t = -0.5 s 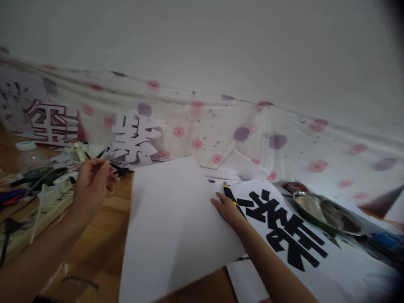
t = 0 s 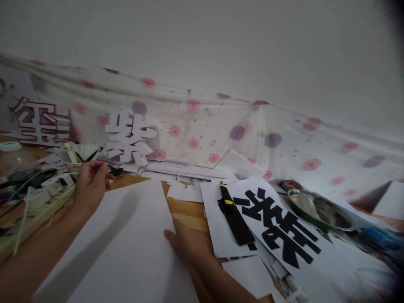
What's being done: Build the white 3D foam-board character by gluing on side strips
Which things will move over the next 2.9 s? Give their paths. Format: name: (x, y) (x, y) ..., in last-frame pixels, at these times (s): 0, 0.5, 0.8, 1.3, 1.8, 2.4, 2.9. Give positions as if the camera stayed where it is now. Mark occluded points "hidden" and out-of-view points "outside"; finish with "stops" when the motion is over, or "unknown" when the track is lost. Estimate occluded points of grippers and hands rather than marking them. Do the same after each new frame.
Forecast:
large white foam board: (165, 234) (158, 239) (160, 220) stops
paper sheet with black printed character: (279, 226) (279, 226) (279, 226) (279, 226) (279, 226) (278, 211) (267, 171)

